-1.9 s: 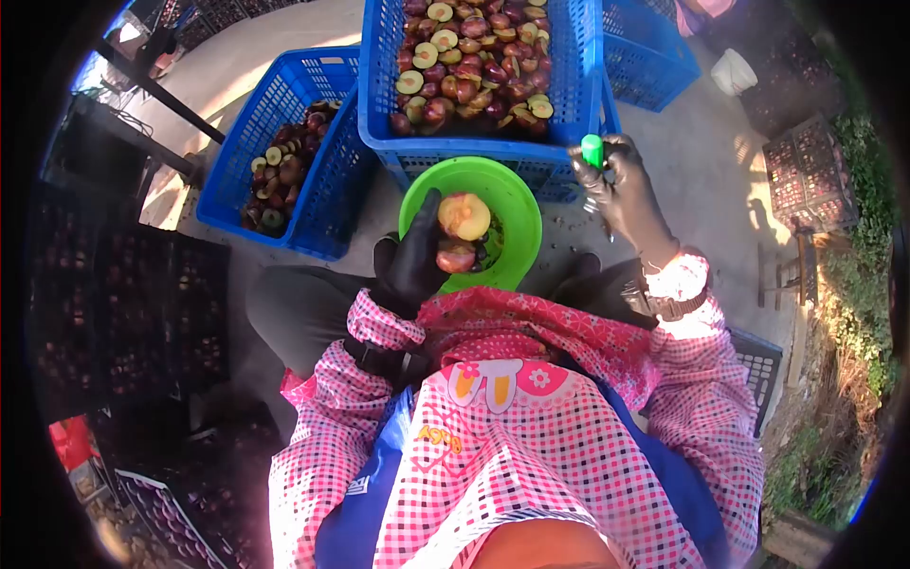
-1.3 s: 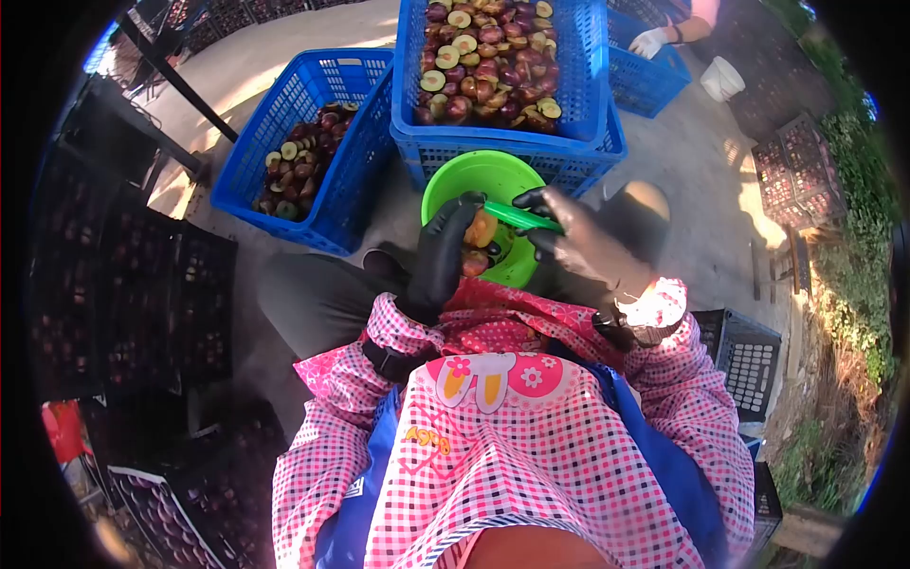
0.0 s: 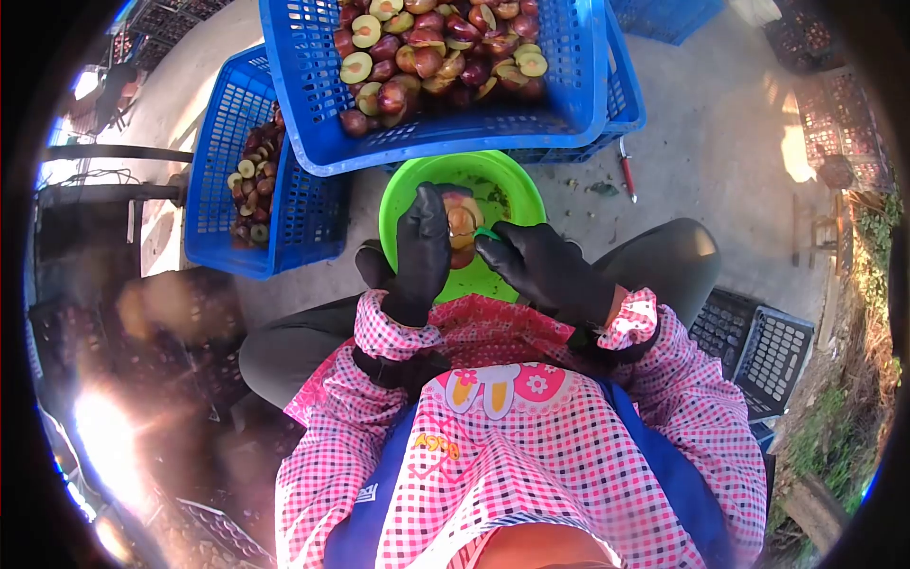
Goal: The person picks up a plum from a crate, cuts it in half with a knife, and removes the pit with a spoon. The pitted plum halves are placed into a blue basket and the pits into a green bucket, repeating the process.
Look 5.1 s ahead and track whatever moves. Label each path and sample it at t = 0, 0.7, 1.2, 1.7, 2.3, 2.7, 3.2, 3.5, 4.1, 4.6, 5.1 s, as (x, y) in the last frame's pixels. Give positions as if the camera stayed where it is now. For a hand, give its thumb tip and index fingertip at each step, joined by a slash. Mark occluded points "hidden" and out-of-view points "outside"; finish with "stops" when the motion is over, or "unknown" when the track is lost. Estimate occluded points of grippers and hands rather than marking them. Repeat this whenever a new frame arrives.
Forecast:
green-handled pitting tool: (481, 232) (479, 261) (468, 229) (489, 209) (484, 235) (480, 243) stops
large red plum half: (461, 218) (458, 216) (438, 219) (208, 223) hidden hidden hidden hidden hidden hidden hidden
small red plum half: (461, 255) (454, 253) (442, 266) (453, 228) (446, 229) (458, 229) (464, 230) (464, 232) (456, 225) (463, 217) (462, 224)
left hand: (420, 191)/(460, 195) (421, 195)/(467, 189) (414, 219)/(443, 210) (329, 227)/(355, 193) (456, 230)/(458, 200) (422, 197)/(455, 189) (417, 190)/(472, 200) (419, 192)/(475, 205) (413, 207)/(450, 194) (425, 187)/(473, 199) (413, 187)/(465, 201)
right hand: (480, 251)/(496, 251) (481, 244)/(488, 293) (457, 247)/(464, 253) (460, 241)/(454, 243) (484, 255)/(502, 244) (480, 261)/(497, 253) (486, 262)/(492, 276) (487, 257)/(498, 291) (478, 263)/(487, 256) stops

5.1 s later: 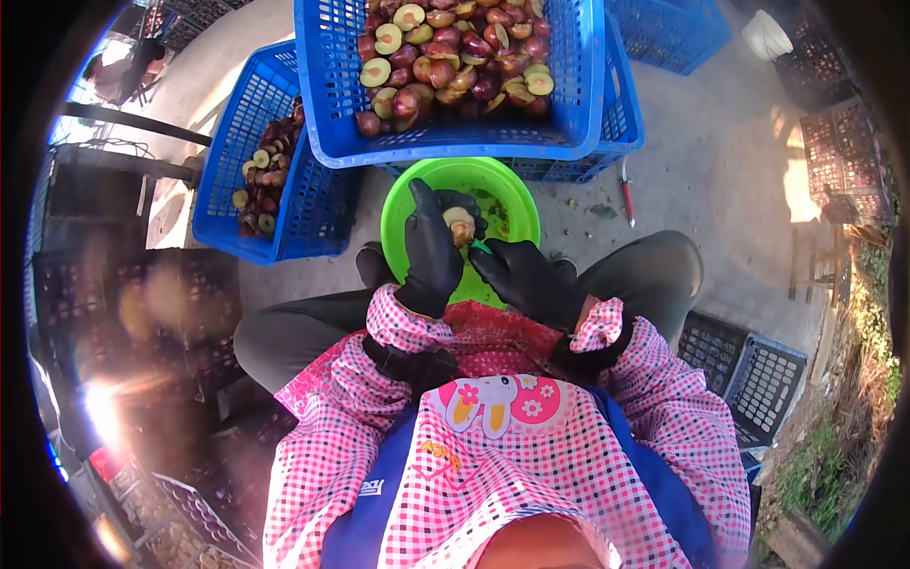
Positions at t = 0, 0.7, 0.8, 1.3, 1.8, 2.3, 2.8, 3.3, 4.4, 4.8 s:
green-handled pitting tool: (478, 245) (478, 238) (477, 237) (481, 266) (481, 256) (603, 120) (591, 116) (589, 132) (598, 125) (547, 169)
blue plastic crate of plum halves: (449, 60) (449, 60) (449, 60) (449, 60) (449, 60) (474, 2) outside outside outside (474, 40)
left hand: (416, 185)/(464, 204) (397, 192)/(449, 190) (396, 193)/(451, 191) (431, 175)/(480, 215) (235, 164)/(256, 155) (366, 105)/(352, 107) (375, 71)/(347, 66) unknown
right hand: (476, 260)/(485, 260) (471, 256)/(487, 251) (469, 255)/(487, 252) (478, 256)/(484, 294) (476, 269)/(496, 245) (603, 123)/(628, 120) (587, 120)/(607, 122) (584, 137)/(601, 136) (578, 127)/(602, 125) (531, 182)/(547, 167)

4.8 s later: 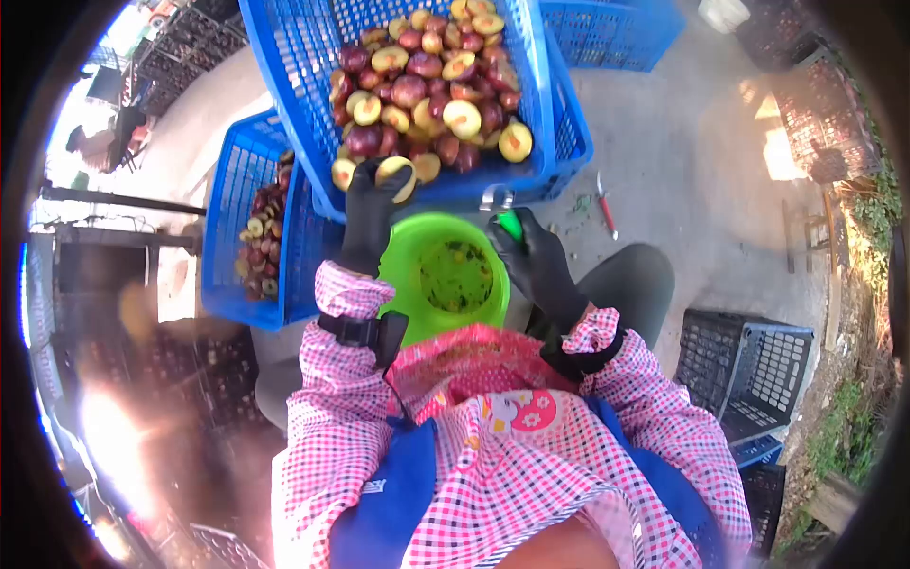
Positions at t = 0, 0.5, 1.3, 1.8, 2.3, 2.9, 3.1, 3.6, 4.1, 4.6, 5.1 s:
green-handled pitting tool: (506, 218) (522, 240) (462, 292) (471, 302) (482, 264) (480, 263) (478, 267) (482, 294) (471, 279) (510, 241) (477, 270)
plum half: (395, 178) (411, 272) (447, 278) (450, 265) hidden hidden hidden hidden hidden hidden hidden
plum half: hidden (422, 170) (422, 170) (422, 170) (426, 164) (464, 250) (465, 252) (473, 256) hidden hidden hidden
plum half: (462, 118) (462, 118) (462, 118) (462, 118) (462, 118) (462, 118) (462, 118) (462, 118) (462, 118) (461, 175) (461, 252)
left hand: (403, 168)/(398, 159) (383, 260)/(412, 247) (413, 253)/(451, 247) (396, 244)/(434, 230) (429, 167)/(407, 158) (437, 225)/(471, 216) (430, 227)/(466, 222) (440, 229)/(476, 229) (282, 220)/(271, 216) (485, 136)/(462, 108) (435, 230)/(468, 214)
right hand: (492, 234)/(507, 214) (518, 246)/(539, 241) (460, 305)/(475, 306) (477, 286)/(470, 325) (479, 276)/(484, 289) (475, 277)/(485, 272) (474, 281)/(480, 284) (480, 278)/(479, 317) (477, 277)/(477, 306) (508, 250)/(494, 262) (471, 284)/(481, 276)

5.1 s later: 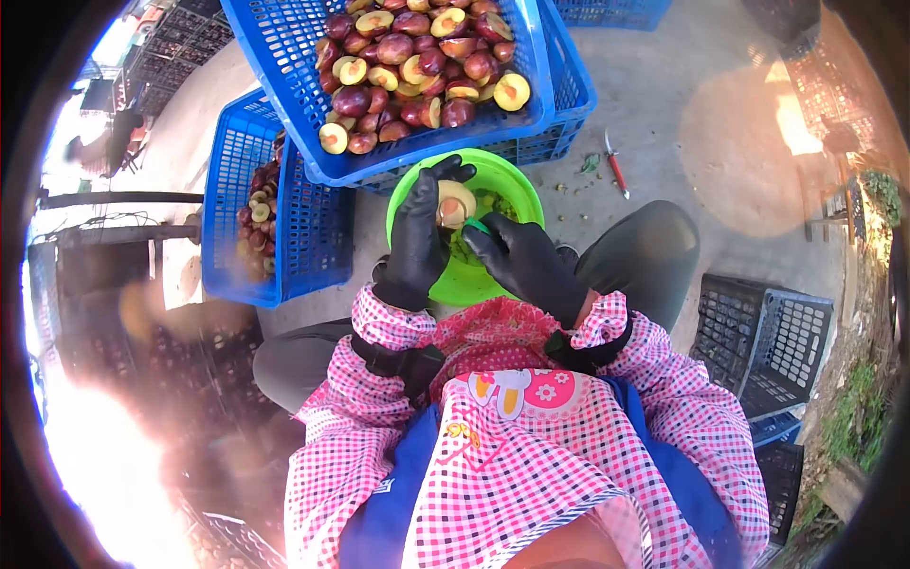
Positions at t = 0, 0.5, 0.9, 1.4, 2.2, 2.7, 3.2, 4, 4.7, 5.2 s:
green-handled pitting tool: (473, 223) (468, 232) (473, 262) (477, 224) (472, 234) (472, 235) (478, 259) (529, 166) (485, 215) (475, 241)
plum half: (431, 111) (431, 111) (431, 111) (433, 106) (444, 220) (452, 224) (450, 209) hidden hidden hidden
plum half: hidden hidden hidden hidden hidden hidden hidden (456, 122) (451, 223) (454, 228)
dark red plum half: hidden hidden hidden hidden hidden hidden hidden (437, 162) (450, 272) (446, 271)
left hand: (422, 178)/(460, 162) (427, 173)/(470, 192) (376, 186)/(421, 180) (437, 115)/(414, 93) (408, 194)/(458, 194) (407, 190)/(464, 198) (401, 179)/(455, 177) (443, 123)/(460, 113) (415, 205)/(468, 206) (413, 199)/(465, 208)
right hand: (467, 239)/(479, 231) (469, 239)/(480, 264) (477, 239)/(481, 289) (475, 233)/(477, 256) (470, 248)/(484, 234) (468, 252)/(477, 248) (477, 240)/(478, 287) (515, 190)/(511, 173) (480, 236)/(499, 228) (473, 257)/(491, 250)

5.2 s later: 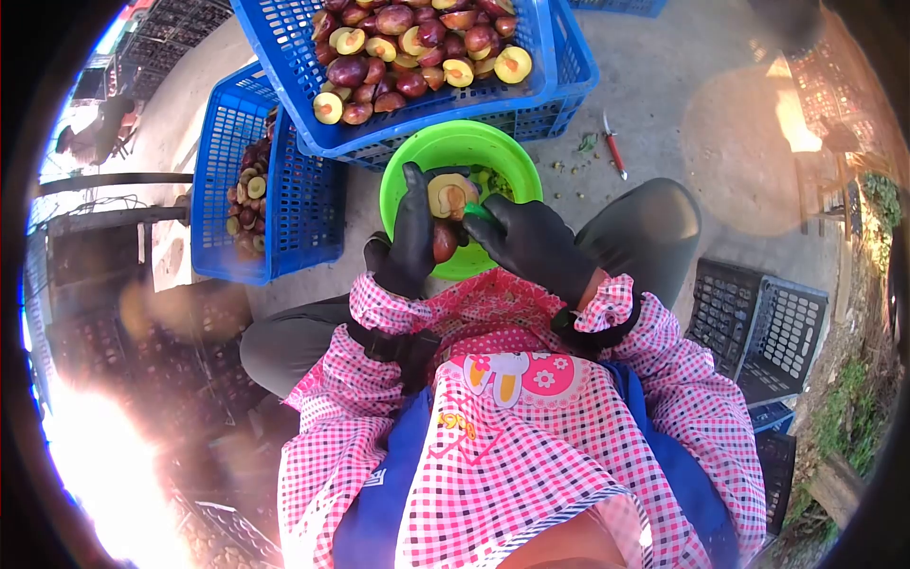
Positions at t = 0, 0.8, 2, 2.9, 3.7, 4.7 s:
green-handled pitting tool: (473, 209) (473, 214) (465, 188) (477, 202) (488, 223) (528, 158)
plum half: (327, 107) (327, 107) (399, 159) (457, 185) (430, 172) hidden
plum half: (513, 64) (513, 64) (513, 64) (513, 64) (513, 64) (493, 122)
left hand: (410, 166)/(463, 176) (434, 154)/(475, 182) (396, 137)/(404, 129) (426, 148)/(469, 168) (353, 155)/(407, 144) (482, 104)/(498, 100)
right hand: (471, 225)/(490, 219) (474, 223)/(489, 247) (462, 204)/(468, 196) (470, 217)/(478, 226) (486, 207)/(490, 257) (524, 169)/(531, 170)

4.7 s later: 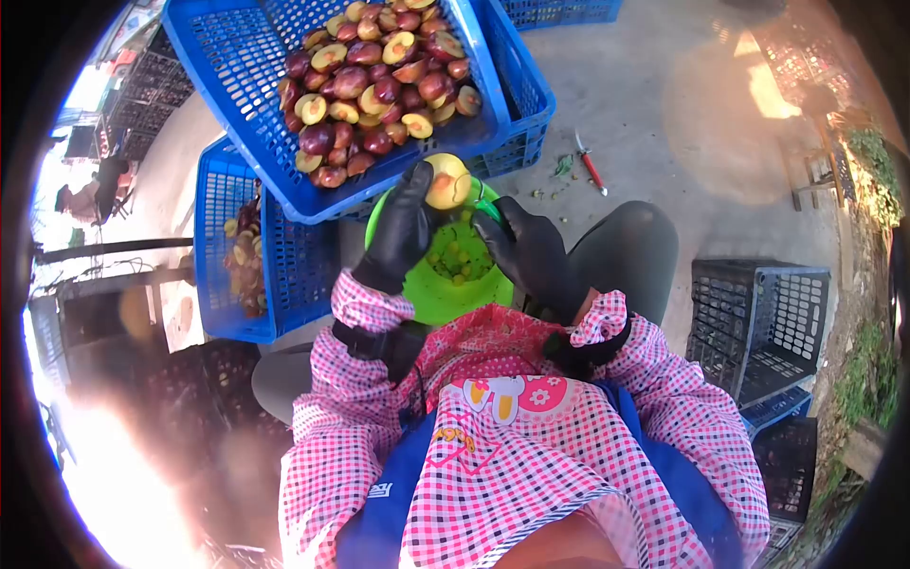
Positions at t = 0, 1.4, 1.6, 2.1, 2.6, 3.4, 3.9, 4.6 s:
green-handled pitting tool: (486, 208) (447, 251) (460, 242) (454, 235) (439, 253) (435, 270) (437, 236) (429, 262)
plum half: (445, 181) (216, 256) hidden hidden hidden hidden hidden hidden
plum half: (417, 125) (417, 125) (416, 147) (415, 215) (421, 237) hidden hidden hidden
plum half: hidden hidden hidden hidden hidden hidden (358, 182) (417, 245)
left hand: (432, 166)/(450, 156) (329, 164)/(305, 145) (421, 125)/(423, 95) (387, 201)/(420, 195) (378, 216)/(420, 213) (256, 200)/(229, 205) (345, 182)/(359, 165) (376, 226)/(414, 217)
right hand: (481, 221)/(492, 217) (441, 265)/(453, 272) (453, 254)/(461, 259) (449, 252)/(465, 240) (433, 268)/(450, 271) (439, 265)/(444, 298) (435, 252)/(442, 256) (427, 271)/(443, 290)

